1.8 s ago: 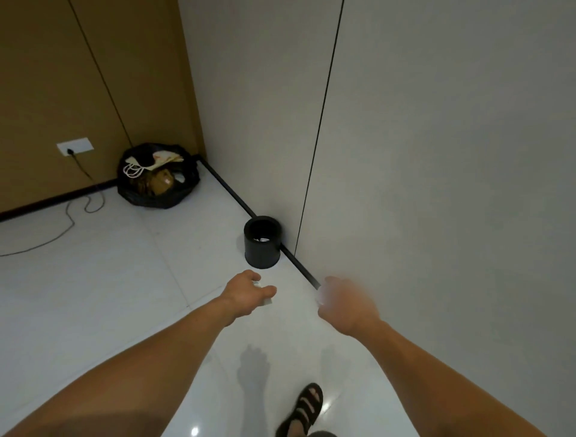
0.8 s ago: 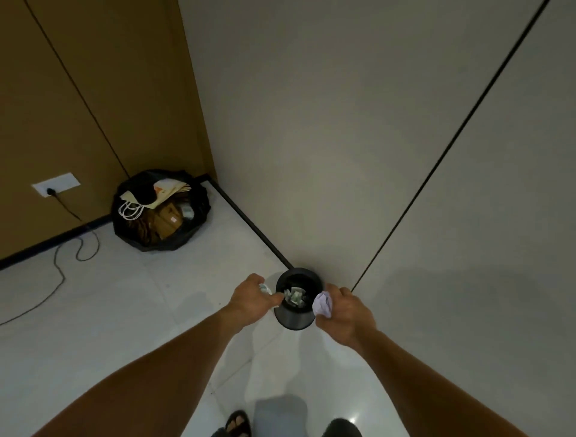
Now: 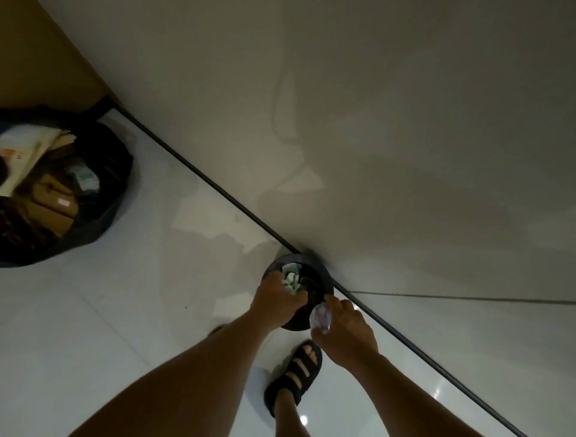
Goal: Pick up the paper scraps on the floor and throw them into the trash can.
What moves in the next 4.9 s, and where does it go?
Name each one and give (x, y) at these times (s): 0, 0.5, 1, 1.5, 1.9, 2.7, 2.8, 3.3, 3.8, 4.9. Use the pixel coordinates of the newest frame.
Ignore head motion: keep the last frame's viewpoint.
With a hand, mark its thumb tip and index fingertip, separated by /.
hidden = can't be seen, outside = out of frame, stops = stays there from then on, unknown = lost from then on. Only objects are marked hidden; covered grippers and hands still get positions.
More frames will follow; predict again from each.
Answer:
left hand: (305, 292)/(286, 278) (276, 274)/(265, 269) (295, 295)/(285, 281) outside unknown
right hand: (312, 321)/(323, 297) (291, 313)/(311, 293) (297, 337)/(337, 308) outside unknown

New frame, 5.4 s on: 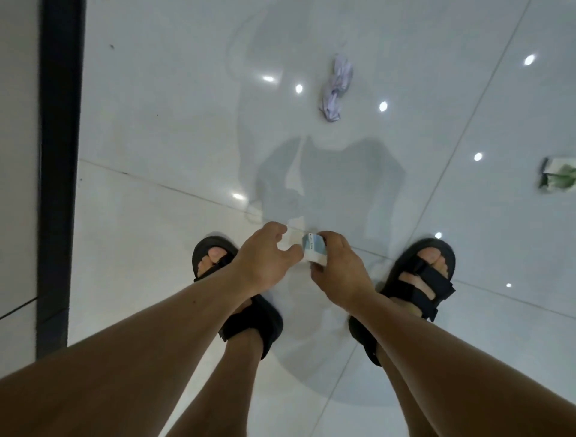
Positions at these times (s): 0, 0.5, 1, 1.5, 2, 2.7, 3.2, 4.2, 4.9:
flattened blue and white paper cup: (314, 249) (284, 211) (238, 224) hidden hidden hidden hidden outside outside
twisted lilac paper scrap: (337, 88) (337, 88) (326, 150) hidden hidden hidden hidden hidden outside
left hand: (303, 244)/(286, 224) (281, 196)/(276, 198) (233, 212)/(231, 207) unknown
right hand: (312, 264)/(315, 239) (306, 197)/(330, 128) (324, 153)/(316, 134) unknown

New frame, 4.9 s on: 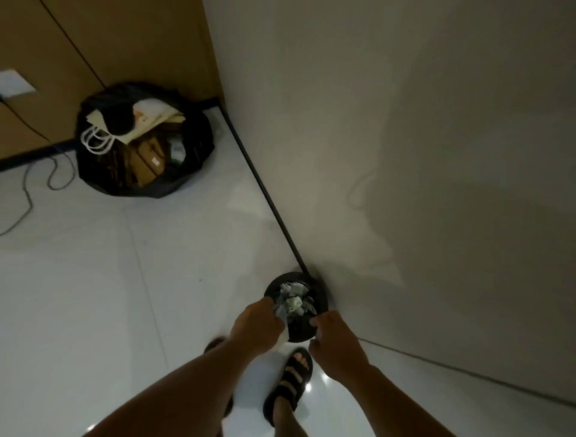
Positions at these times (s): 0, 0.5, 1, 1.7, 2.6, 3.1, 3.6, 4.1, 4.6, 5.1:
flattened blue and white paper cup: (281, 314) (282, 293) hidden hidden hidden hidden hidden hidden hidden hidden
twisted lilac paper scrap: (305, 371) (302, 304) hidden hidden hidden hidden hidden hidden hidden hidden
left hand: (279, 314)/(276, 310) (285, 298)/(278, 282) (276, 297)/(271, 272) outside unknown
right hand: (314, 339)/(310, 319) (296, 310)/(302, 294) (297, 318)/(312, 295) outside unknown

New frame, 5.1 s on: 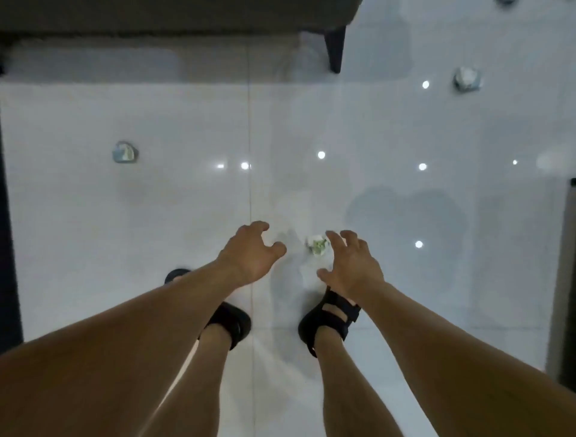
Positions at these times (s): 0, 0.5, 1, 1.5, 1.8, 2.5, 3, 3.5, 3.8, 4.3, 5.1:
crumpled green and white paper cup: (317, 244) (301, 244) (139, 216) (52, 231) (111, 235) outside hidden hidden hidden hidden hidden
crumpled blue and white paper cup: (125, 152) (125, 152) (125, 152) (125, 152) (123, 160) outside hidden hidden hidden hidden hidden
left hand: (283, 242)/(265, 222) (261, 250)/(250, 240) (129, 206)/(137, 218) (60, 227)/(54, 239) (111, 230)/(109, 228) outside unknown
right hand: (320, 266)/(330, 228) (298, 257)/(306, 233) (134, 244)/(134, 190) (104, 170)/(86, 139) (127, 165)/(108, 155) outside unknown

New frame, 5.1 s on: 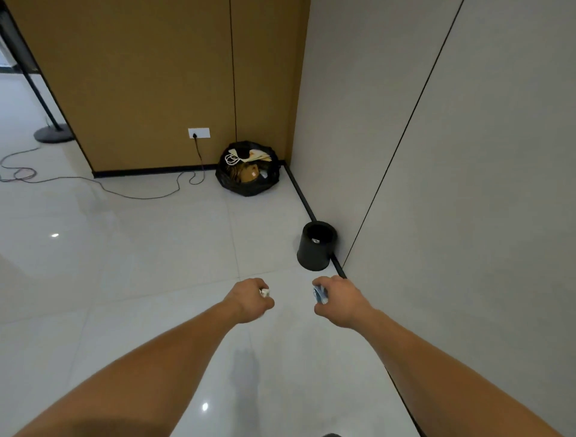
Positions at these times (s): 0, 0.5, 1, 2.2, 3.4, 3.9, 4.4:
crumpled green and white paper cup: (265, 293) (285, 207) (301, 177) (320, 225) hidden hidden hidden
crumpled blue and white paper cup: (320, 294) (319, 213) (328, 187) (323, 232) hidden hidden hidden
left hand: (269, 300)/(269, 292) (289, 210)/(287, 208) (304, 178)/(303, 178) (319, 226)/(319, 225) (331, 182)/(340, 186) (320, 234)/(341, 244) (336, 348)/(363, 373)
right hand: (316, 306)/(314, 282) (316, 218)/(316, 206) (323, 188)/(326, 182) (320, 232)/(328, 231) (327, 192)/(345, 200) (299, 245)/(317, 267) (291, 353)/(299, 403)

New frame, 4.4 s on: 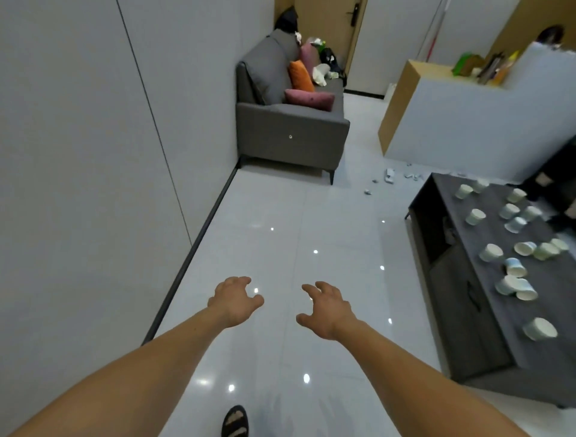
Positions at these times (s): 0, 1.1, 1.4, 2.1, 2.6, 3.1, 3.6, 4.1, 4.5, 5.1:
crushed white and pale blue paper cup: (367, 192) (367, 192) (367, 192) (367, 192) (367, 192) (367, 192) (367, 192) (366, 192) (371, 173) (358, 174)
left hand: (260, 295)/(247, 277) (368, 168)/(358, 165) (373, 141)/(365, 139) (396, 114)/(388, 113) (398, 107)/(392, 109) (397, 109)/(390, 111) (380, 154)/(375, 156) (368, 180)/(364, 182) (373, 173)/(371, 174) (360, 174)/(358, 175)
right hand: (298, 314)/(306, 282) (388, 180)/(393, 170) (391, 150)/(397, 143) (411, 125)/(414, 120) (412, 115)/(416, 112) (404, 119)/(406, 118) (382, 164)/(383, 165) (365, 193)/(368, 192) (369, 172)/(372, 174) (375, 183)/(374, 182)

